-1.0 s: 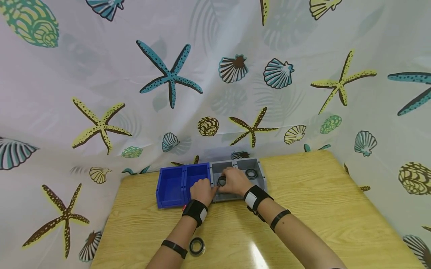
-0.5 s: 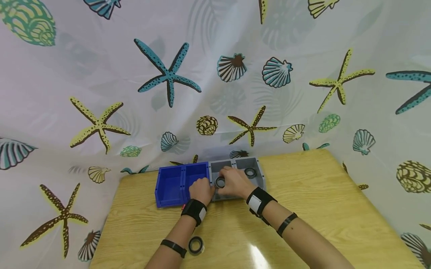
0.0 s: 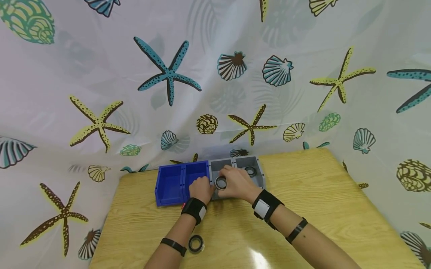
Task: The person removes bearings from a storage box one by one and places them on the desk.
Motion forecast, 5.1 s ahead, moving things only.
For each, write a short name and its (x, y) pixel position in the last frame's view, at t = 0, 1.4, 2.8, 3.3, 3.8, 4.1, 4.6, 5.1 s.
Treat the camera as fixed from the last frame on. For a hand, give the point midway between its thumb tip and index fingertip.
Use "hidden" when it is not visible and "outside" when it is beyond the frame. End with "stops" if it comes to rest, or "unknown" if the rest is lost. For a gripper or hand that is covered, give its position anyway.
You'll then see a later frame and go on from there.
black and silver ring bearing: (221, 183) (229, 222) (230, 236) stops
left hand: (213, 185) (214, 185) (214, 186) (214, 185) (215, 185) (213, 173) (234, 179) (241, 180)
right hand: (220, 183) (229, 220) (230, 233) stops

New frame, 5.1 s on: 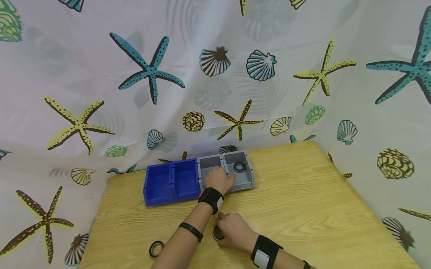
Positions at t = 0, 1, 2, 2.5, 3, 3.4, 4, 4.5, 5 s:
right hand: (220, 230) (220, 229) (236, 169) stops

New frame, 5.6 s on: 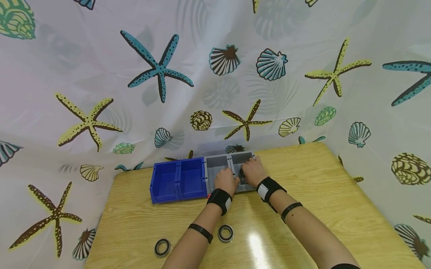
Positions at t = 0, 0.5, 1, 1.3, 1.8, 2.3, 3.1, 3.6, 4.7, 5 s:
black and silver ring bearing: (244, 173) (244, 174) (244, 167) (244, 168) (247, 177) (252, 199) (255, 219) (257, 226) (257, 230) (257, 230)
right hand: (244, 170) (243, 173) (241, 167) (240, 167) (244, 176) (250, 197) (255, 217) (256, 224) stops

